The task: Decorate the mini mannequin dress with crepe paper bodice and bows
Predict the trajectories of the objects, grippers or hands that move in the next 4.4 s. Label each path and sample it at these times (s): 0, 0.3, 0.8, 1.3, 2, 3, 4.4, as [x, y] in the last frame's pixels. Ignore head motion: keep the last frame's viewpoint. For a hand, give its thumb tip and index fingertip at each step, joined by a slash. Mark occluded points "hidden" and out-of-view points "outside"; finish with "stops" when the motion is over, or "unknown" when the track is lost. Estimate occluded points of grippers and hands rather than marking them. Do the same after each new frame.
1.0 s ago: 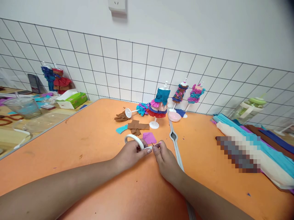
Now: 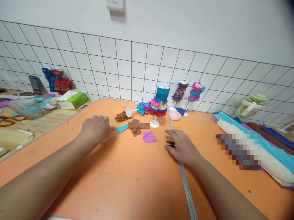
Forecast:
yellow and black thread snips: [173, 144] [180, 146] stops
purple crepe paper piece: [150, 137] [151, 137] [151, 146] [148, 148] [147, 154] [151, 149] [150, 152]
left hand: [118, 128]/[111, 129] [147, 146]/[152, 144] [146, 149]/[147, 148] [138, 148]/[140, 150] [140, 150]/[143, 153] [146, 157]/[149, 159] [148, 154]/[147, 156]
right hand: [166, 146]/[164, 134] [148, 159]/[146, 145] [150, 163]/[147, 156] [153, 157]/[150, 144] [153, 160]/[151, 160] [155, 157]/[153, 158] [153, 154]/[154, 157]

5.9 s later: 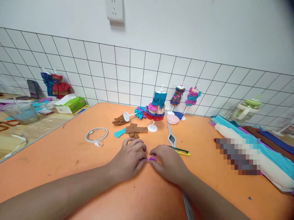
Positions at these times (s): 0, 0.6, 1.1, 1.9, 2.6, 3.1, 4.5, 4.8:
yellow and black thread snips: [181, 151] [171, 149] [170, 149] [180, 154] stops
purple crepe paper piece: [152, 159] [148, 147] [147, 147] [151, 148] [152, 147] [153, 149] [154, 151] [153, 152]
left hand: [144, 157]/[145, 161] [143, 150]/[142, 153] [142, 149]/[142, 152] [146, 150]/[146, 153] [147, 150]/[148, 155] [148, 148]/[149, 153] [147, 152]/[148, 153] [147, 148]/[147, 153]
right hand: [155, 156]/[154, 155] [169, 151]/[163, 150] [168, 142]/[168, 142] [146, 154]/[148, 153] [148, 150]/[149, 153] [148, 152]/[149, 150] [148, 153]/[149, 154] [148, 156]/[147, 154]

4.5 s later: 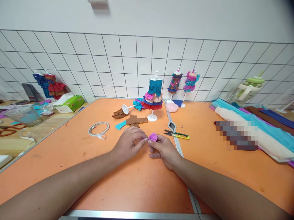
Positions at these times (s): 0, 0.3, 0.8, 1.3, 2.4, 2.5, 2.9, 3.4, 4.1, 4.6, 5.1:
purple crepe paper piece: [153, 137] [151, 138] [151, 163] [153, 159] [148, 133] [149, 134] [153, 138] [149, 145] [149, 143] [149, 139] [152, 138]
left hand: [147, 139]/[148, 140] [146, 136]/[147, 140] [141, 157]/[147, 162] [148, 157]/[151, 160] [145, 133]/[146, 138] [145, 134]/[146, 139] [147, 139]/[148, 143] [147, 141]/[144, 151] [149, 143]/[148, 148] [147, 139]/[146, 145] [146, 135]/[147, 134]
right hand: [147, 140]/[149, 141] [147, 142]/[147, 140] [149, 156]/[148, 159] [154, 150]/[155, 154] [155, 141]/[152, 141] [155, 138]/[155, 136] [146, 141]/[149, 140] [148, 144]/[149, 144] [152, 140]/[152, 133] [148, 142]/[148, 141] [150, 141]/[152, 142]

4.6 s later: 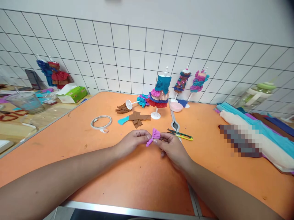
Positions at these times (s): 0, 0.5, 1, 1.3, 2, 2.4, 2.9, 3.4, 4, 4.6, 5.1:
left hand: [152, 137]/[150, 143] [151, 132]/[151, 131] [155, 140]/[154, 144] [153, 138]/[151, 141] [153, 138]/[153, 137] [151, 140]/[152, 140] [151, 140]/[152, 140] [153, 140]/[153, 141] [153, 140]/[152, 141] [153, 139]/[151, 141] [153, 140]/[149, 145]
right hand: [153, 140]/[152, 139] [155, 138]/[156, 139] [153, 140]/[154, 140] [155, 139]/[153, 135] [155, 138]/[155, 133] [156, 142]/[156, 143] [154, 138]/[154, 138] [153, 139]/[153, 139] [152, 138]/[153, 139] [155, 137]/[153, 138] [157, 133]/[155, 142]

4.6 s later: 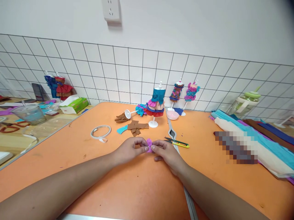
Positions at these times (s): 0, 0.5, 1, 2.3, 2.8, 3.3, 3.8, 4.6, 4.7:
purple crepe paper piece: [149, 145] [149, 150] [149, 149] [148, 156] [147, 155] [153, 147] [146, 140] [149, 154] [151, 149]
left hand: [150, 147]/[148, 150] [150, 148]/[146, 153] [150, 144]/[148, 147] [144, 154]/[146, 154] [145, 150]/[147, 154] [148, 142]/[152, 139] [147, 140]/[146, 138] [150, 156]/[150, 142] [152, 153]/[151, 139]
right hand: [151, 145]/[150, 146] [153, 142]/[152, 150] [150, 147]/[150, 149] [151, 152]/[149, 152] [150, 152]/[150, 155] [150, 149]/[152, 149] [154, 144]/[150, 140] [150, 148]/[151, 151] [152, 144]/[153, 147]

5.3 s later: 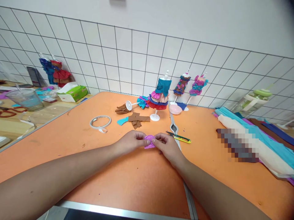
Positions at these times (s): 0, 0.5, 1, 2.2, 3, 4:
purple crepe paper piece: [149, 142] [149, 151] [149, 152] [151, 147] [153, 145] [151, 143]
left hand: [152, 142]/[147, 146] [149, 150]/[146, 153] [148, 152]/[145, 154] [149, 147]/[149, 147] [150, 154]/[150, 157] [148, 144]/[144, 147]
right hand: [152, 139]/[152, 141] [151, 145]/[149, 145] [150, 149]/[150, 149] [154, 144]/[152, 146] [155, 145]/[155, 148] [154, 142]/[154, 143]

